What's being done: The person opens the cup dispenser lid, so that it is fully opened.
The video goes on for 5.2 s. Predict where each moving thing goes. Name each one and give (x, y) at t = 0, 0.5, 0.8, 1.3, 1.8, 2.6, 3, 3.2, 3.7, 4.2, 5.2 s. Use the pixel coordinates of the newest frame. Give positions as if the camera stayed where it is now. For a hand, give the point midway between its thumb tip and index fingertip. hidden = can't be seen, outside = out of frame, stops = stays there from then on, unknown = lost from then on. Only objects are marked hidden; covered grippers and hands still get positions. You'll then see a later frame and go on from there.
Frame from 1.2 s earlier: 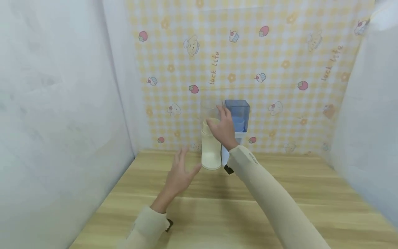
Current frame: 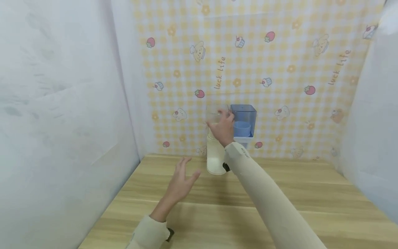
cream cup dispenser stand: (216, 149) (214, 150) (214, 151) (214, 153) (216, 159) (221, 179) (229, 188) (230, 193) (234, 198) stops
clear dispenser lid: (216, 120) (216, 121) (216, 121) (216, 122) (218, 127) (229, 144) (238, 154) (240, 157) stops
left hand: (193, 166) (190, 167) (191, 169) (193, 173) (196, 174) (200, 173) (204, 172) (208, 173) (222, 182) (224, 183) (225, 184)
right hand: (210, 116) (211, 114) (211, 116) (213, 118) (218, 123) (237, 140) (246, 147) (249, 149) (253, 151) (246, 157) (243, 152)

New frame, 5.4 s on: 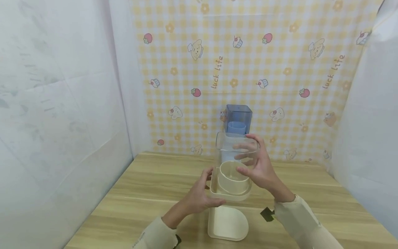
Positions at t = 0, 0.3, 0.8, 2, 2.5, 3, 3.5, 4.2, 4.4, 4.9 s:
clear dispenser lid: (236, 158) (238, 158) (238, 158) (240, 157) (240, 156) (241, 157) (243, 153) (266, 142) (271, 141) (280, 139)
right hand: (238, 151) (240, 151) (241, 153) (243, 153) (244, 151) (243, 154) (247, 148) (278, 131) (286, 129) (292, 130)

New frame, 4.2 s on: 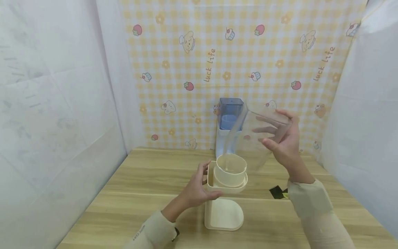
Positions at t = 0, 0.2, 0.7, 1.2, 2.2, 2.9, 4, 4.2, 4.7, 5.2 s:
cream cup dispenser stand: (226, 190) (226, 190) (226, 190) (226, 190) (226, 190) (226, 190) (227, 191) (226, 191) (222, 190) (217, 186)
clear dispenser lid: (257, 135) (262, 134) (271, 132) (272, 134) (265, 144) (262, 146) (260, 147) (259, 146) stops
left hand: (215, 177) (215, 177) (214, 177) (215, 178) (215, 177) (215, 177) (214, 178) (214, 177) (209, 177) (201, 173)
right hand: (269, 124) (277, 122) (283, 123) (284, 128) (271, 137) (266, 138) (260, 142) (260, 143) (266, 140) (262, 141)

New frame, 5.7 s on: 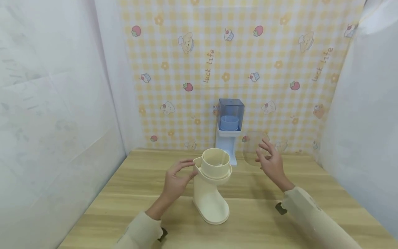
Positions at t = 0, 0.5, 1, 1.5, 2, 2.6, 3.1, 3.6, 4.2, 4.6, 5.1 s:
cream cup dispenser stand: (211, 183) (209, 180) (209, 177) (207, 171) (205, 164) (203, 155) (202, 150) (202, 144) stops
left hand: (194, 171) (196, 165) (201, 163) (201, 158) (198, 152) (197, 145) (195, 138) (194, 133) (193, 130) (192, 131) (192, 141)
right hand: (258, 145) (258, 149) (254, 152) (250, 154) (248, 151) (244, 150) (241, 143) (238, 140) (237, 140) (236, 138) (235, 133)

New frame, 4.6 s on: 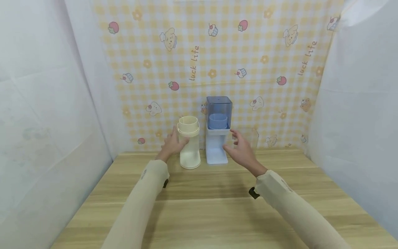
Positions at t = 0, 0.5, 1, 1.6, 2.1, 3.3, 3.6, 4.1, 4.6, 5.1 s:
pale blue cup dispenser stand: (217, 138) (217, 138) (217, 138) (217, 138) (216, 140) (215, 141) (216, 142) (217, 146) (217, 155) (219, 164)
translucent blue dispenser lid: (219, 112) (219, 112) (219, 112) (218, 113) (219, 114) (219, 114) (220, 115) (220, 119) (221, 125) (223, 134)
left hand: (179, 132) (180, 142) (188, 143) (197, 153) (195, 156) (190, 160) (190, 161) (191, 164) (191, 167) (193, 168)
right hand: (225, 137) (224, 132) (224, 121) (222, 106) (217, 104) (214, 108) (214, 109) (217, 112) (221, 119) (227, 128)

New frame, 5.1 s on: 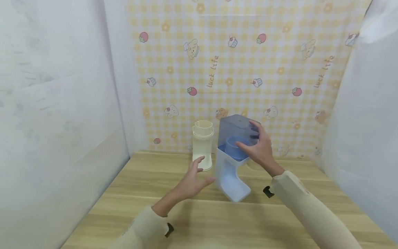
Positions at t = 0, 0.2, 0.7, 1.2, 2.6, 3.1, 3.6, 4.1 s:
pale blue cup dispenser stand: (233, 165) (233, 172) (234, 182) (236, 196) (239, 207) stops
translucent blue dispenser lid: (238, 137) (239, 142) (239, 152) (240, 161) (244, 169) stops
left hand: (208, 167) (210, 168) (210, 171) (215, 177) (226, 188) stops
right hand: (241, 132) (245, 137) (249, 146) (253, 154) (252, 167) stops

